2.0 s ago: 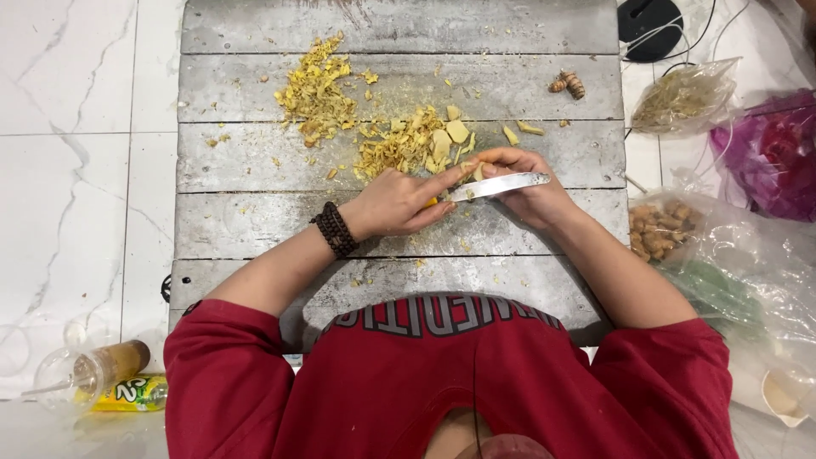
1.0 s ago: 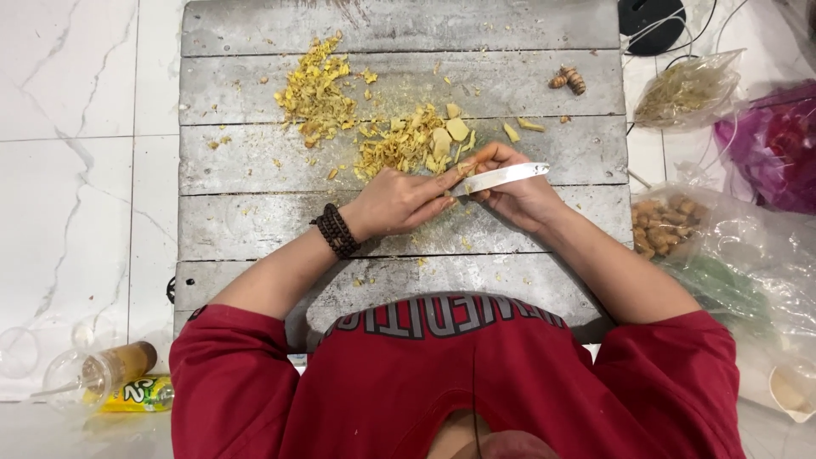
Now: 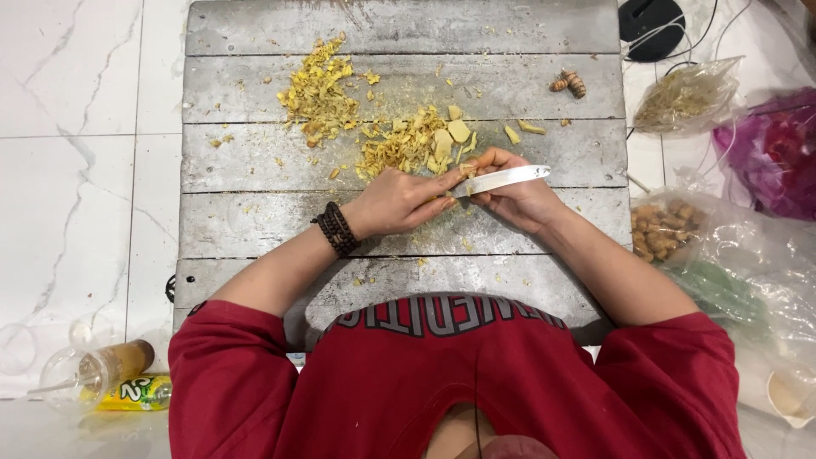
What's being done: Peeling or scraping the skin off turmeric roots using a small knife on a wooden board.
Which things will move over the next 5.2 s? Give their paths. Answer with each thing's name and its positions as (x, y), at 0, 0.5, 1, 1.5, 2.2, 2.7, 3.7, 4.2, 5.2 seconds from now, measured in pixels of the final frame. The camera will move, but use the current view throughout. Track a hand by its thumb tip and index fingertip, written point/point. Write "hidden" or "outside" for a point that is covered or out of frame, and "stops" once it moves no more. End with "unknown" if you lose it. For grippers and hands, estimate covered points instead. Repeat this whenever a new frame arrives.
small knife with yellow handle: (485, 182) (482, 175) (484, 178) (485, 183) (485, 178) (482, 164) (488, 177) (480, 167) (484, 179)

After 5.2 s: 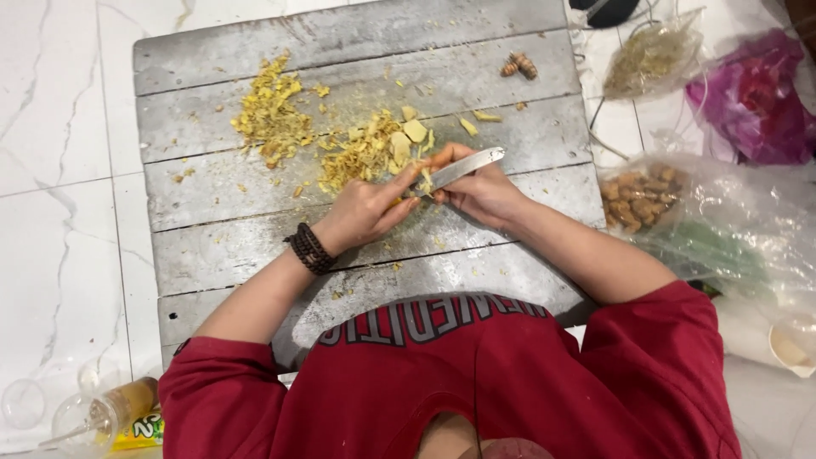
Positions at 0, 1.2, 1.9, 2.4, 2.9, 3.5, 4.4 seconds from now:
small knife with yellow handle: (444, 176) (443, 177) (443, 173) (427, 147) (445, 174) stops
left hand: (411, 203)/(420, 169) (411, 201)/(419, 161) (413, 196)/(426, 161) (399, 182)/(410, 155) (415, 198)/(422, 156) (417, 200)/(425, 158) (413, 199)/(426, 169)
right hand: (431, 179)/(430, 164) (435, 182)/(432, 170) (435, 183)/(431, 167) (439, 166)/(436, 157) (442, 167)/(440, 153) (438, 179)/(438, 163) (438, 186)/(437, 167)

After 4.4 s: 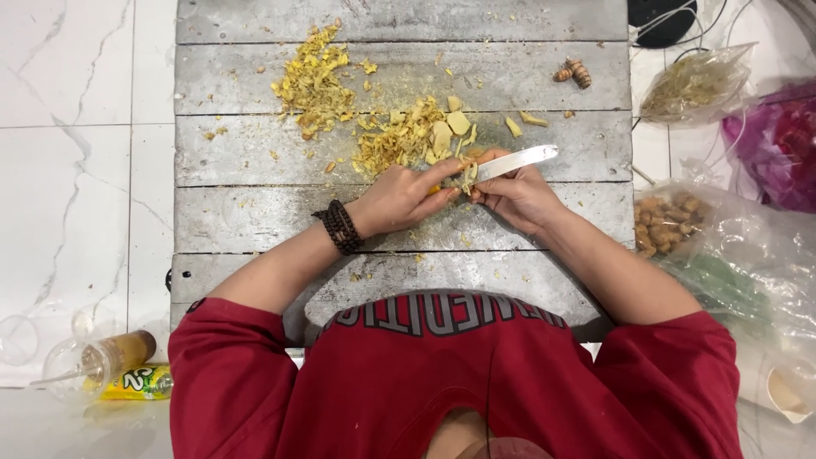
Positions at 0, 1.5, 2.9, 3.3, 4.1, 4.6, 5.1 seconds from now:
small knife with yellow handle: (491, 168) (488, 174) (487, 163) (480, 180) (485, 190) (483, 185) (466, 147)
left hand: (452, 192)/(470, 164) (451, 193)/(469, 169) (455, 194)/(459, 177) (449, 187)/(469, 187) (448, 201)/(473, 173) (449, 201)/(467, 185) (446, 179)/(451, 137)
right hand: (474, 183)/(476, 163) (470, 186)/(478, 164) (460, 178)/(463, 167) (468, 187)/(465, 178) (485, 176)/(476, 176) (477, 181)/(466, 176) (484, 158)/(482, 148)

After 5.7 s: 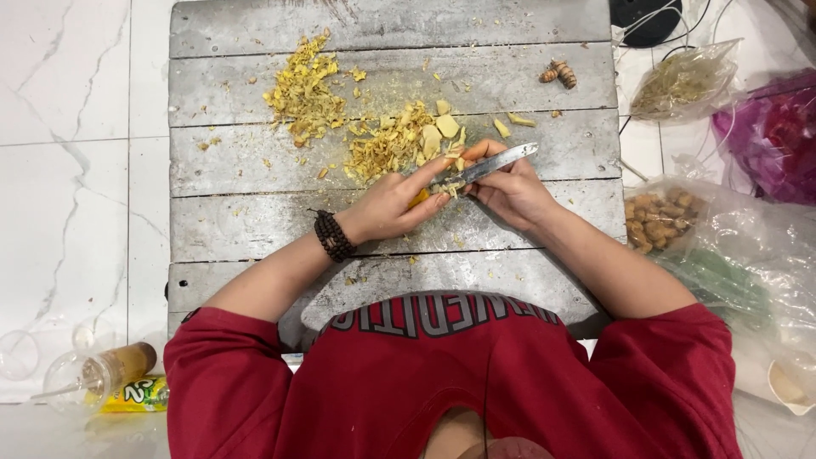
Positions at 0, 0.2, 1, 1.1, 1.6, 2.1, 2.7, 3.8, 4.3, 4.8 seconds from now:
small partly peeled root piece: (460, 168) (463, 168) (457, 180) (459, 172) (459, 178) (467, 164) (463, 177) (461, 183) (460, 184) (459, 190)
right hand: (468, 173)/(465, 154) (469, 167)/(466, 153) (466, 177)/(465, 166) (468, 176)/(468, 160) (461, 182)/(465, 165) (473, 168)/(473, 153) (467, 172)/(470, 167) (461, 185)/(463, 168) (458, 189)/(459, 173) (462, 188)/(461, 176)

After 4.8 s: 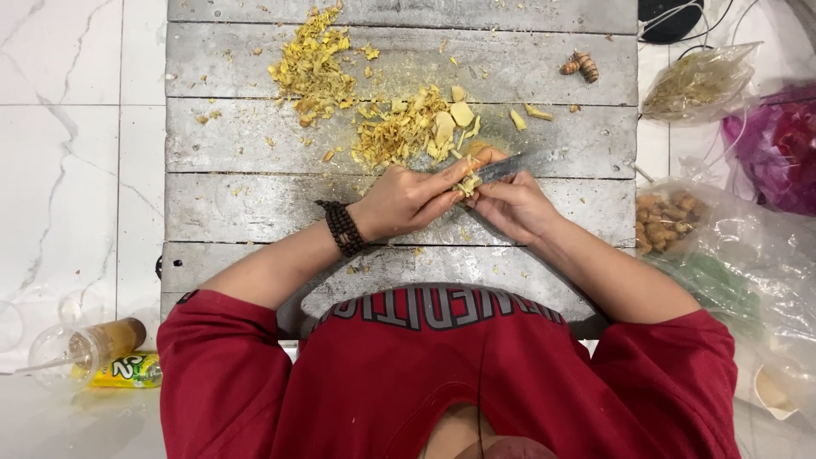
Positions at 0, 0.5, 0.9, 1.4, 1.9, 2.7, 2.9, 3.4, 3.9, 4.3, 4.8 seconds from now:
small knife with yellow handle: (481, 175) (494, 182) (497, 172) (496, 175) (495, 168) (497, 166) (493, 163) (493, 166) (487, 165) (485, 152) (483, 177)
small partly peeled root piece: (471, 182) (468, 184) (470, 181) (469, 183) (471, 178) (472, 183) (470, 180) (474, 171) (471, 173) (481, 169) (478, 171)
left hand: (454, 191)/(477, 158) (454, 202)/(466, 175) (453, 196)/(469, 176) (454, 195)/(472, 179) (458, 198)/(463, 166) (460, 192)/(478, 160) (453, 187)/(472, 164) (452, 193)/(470, 161) (452, 189)/(467, 170) (447, 182)/(465, 152) (452, 194)/(473, 155)
right hand: (474, 181)/(473, 168) (475, 189)/(474, 172) (468, 186)/(472, 165) (478, 191)/(473, 176) (466, 175)/(473, 155) (476, 188)/(488, 184) (469, 183)/(481, 170) (478, 174)/(485, 160) (478, 179)/(472, 164) (484, 171)/(469, 156) (485, 176)/(475, 163)

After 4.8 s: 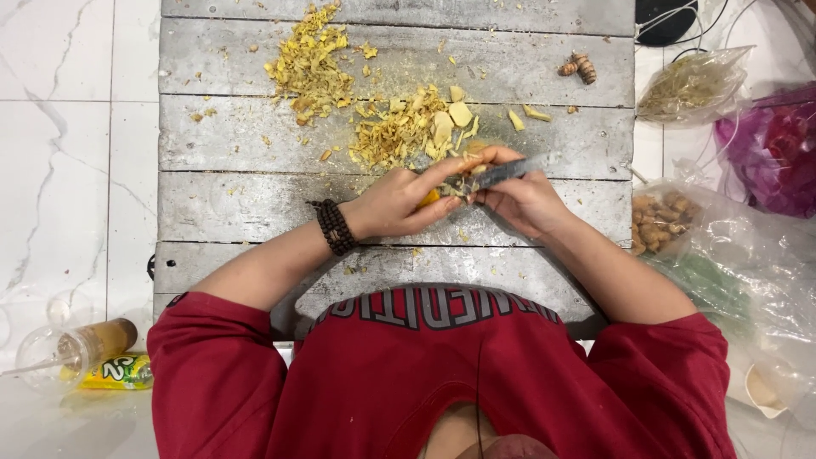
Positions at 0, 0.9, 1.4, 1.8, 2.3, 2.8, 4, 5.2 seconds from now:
small knife with yellow handle: (483, 179) (485, 165) (487, 166) (495, 178) (500, 187) (496, 182) (486, 154) (491, 182)
right hand: (483, 177)/(474, 164) (472, 179)/(461, 183) (481, 171)/(470, 181) (487, 165)/(483, 167) (487, 174)/(474, 173) (484, 172)/(472, 171) (480, 184)/(474, 181) (484, 182)/(466, 170)

